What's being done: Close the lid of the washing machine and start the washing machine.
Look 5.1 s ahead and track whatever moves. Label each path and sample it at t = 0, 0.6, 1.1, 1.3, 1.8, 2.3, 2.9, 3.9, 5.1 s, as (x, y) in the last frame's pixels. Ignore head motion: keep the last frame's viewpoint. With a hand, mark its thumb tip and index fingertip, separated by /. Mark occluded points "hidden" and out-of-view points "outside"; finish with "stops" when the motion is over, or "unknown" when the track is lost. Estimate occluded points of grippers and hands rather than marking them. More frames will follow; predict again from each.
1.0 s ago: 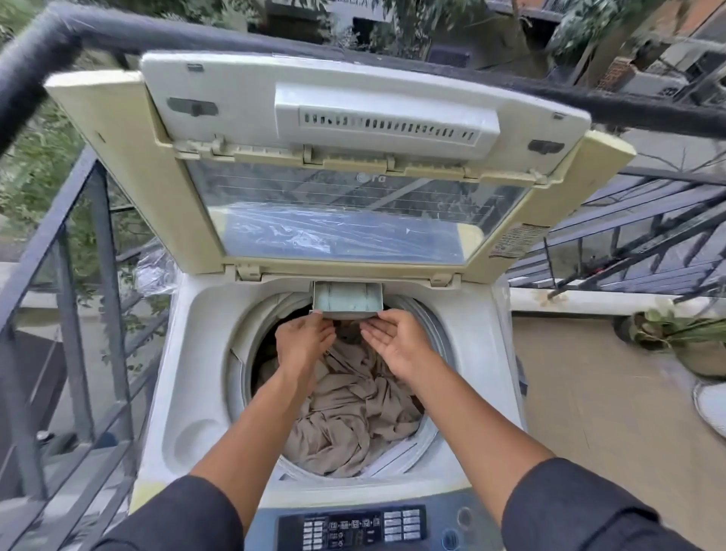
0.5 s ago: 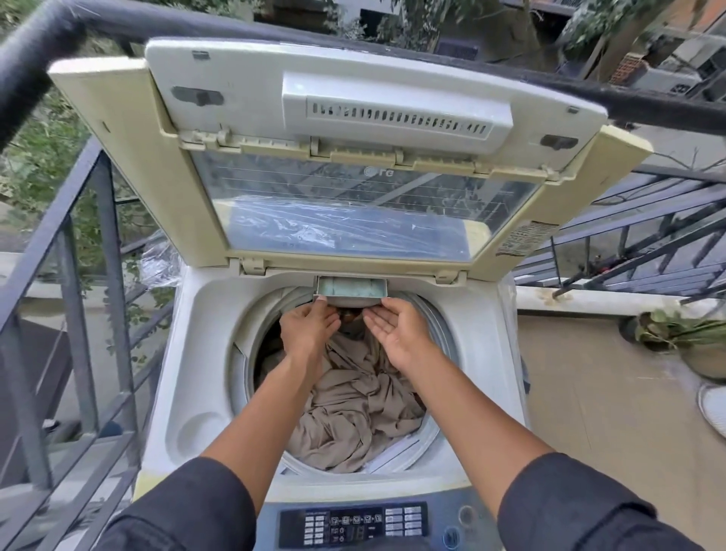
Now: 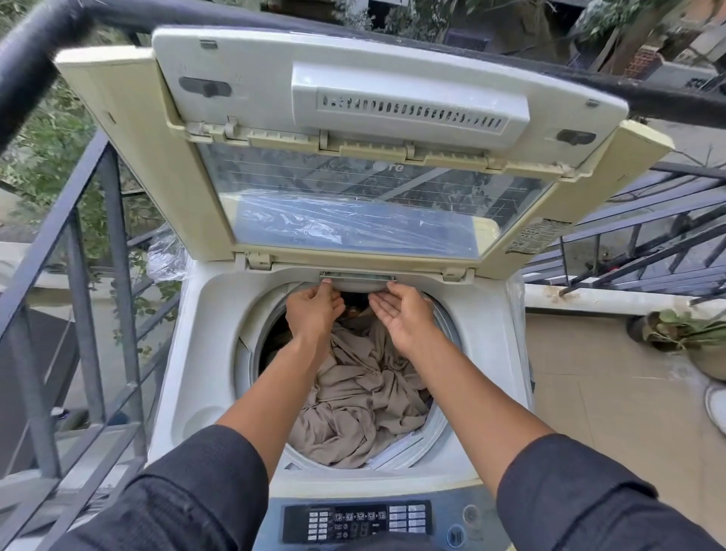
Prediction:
blue and cream washing machine lid with window: (363, 167) (363, 167) (363, 167) (363, 167) (363, 167) (367, 171) (365, 247) (362, 375) (358, 420)
left hand: (327, 281)/(335, 291) (330, 276)/(337, 287) (332, 285)/(336, 291) (336, 293)/(340, 297) (369, 187)/(378, 167) (393, 78)/(385, 40) (411, 288)/(372, 260) (333, 521)/(354, 503) (383, 530)/(419, 541)
right hand: (383, 289)/(381, 287) (381, 284)/(382, 285) (391, 289)/(391, 300) (393, 292)/(390, 296) (426, 204)/(428, 181) (437, 88)/(450, 50) (441, 297)/(461, 264) (427, 540)/(388, 502) outside/(478, 520)

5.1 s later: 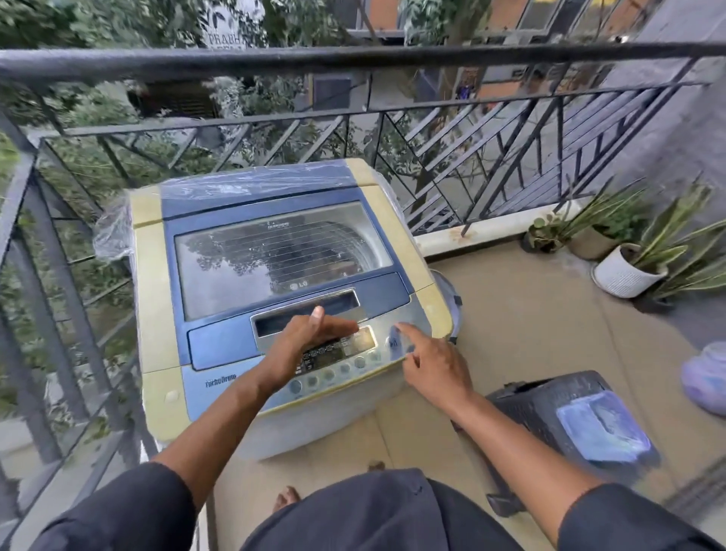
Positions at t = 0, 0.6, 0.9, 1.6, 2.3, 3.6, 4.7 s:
left hand: (319, 308)/(355, 328) (308, 302)/(347, 329) (311, 301)/(349, 330) (311, 302)/(348, 331) (313, 299)/(347, 329) (314, 293)/(348, 329) (309, 299)/(347, 331)
right hand: (412, 357)/(399, 322) (413, 368)/(404, 318) (415, 376)/(402, 321) (412, 381)/(405, 323) (359, 406)/(332, 357) (346, 427)/(320, 368) (403, 394)/(399, 337)

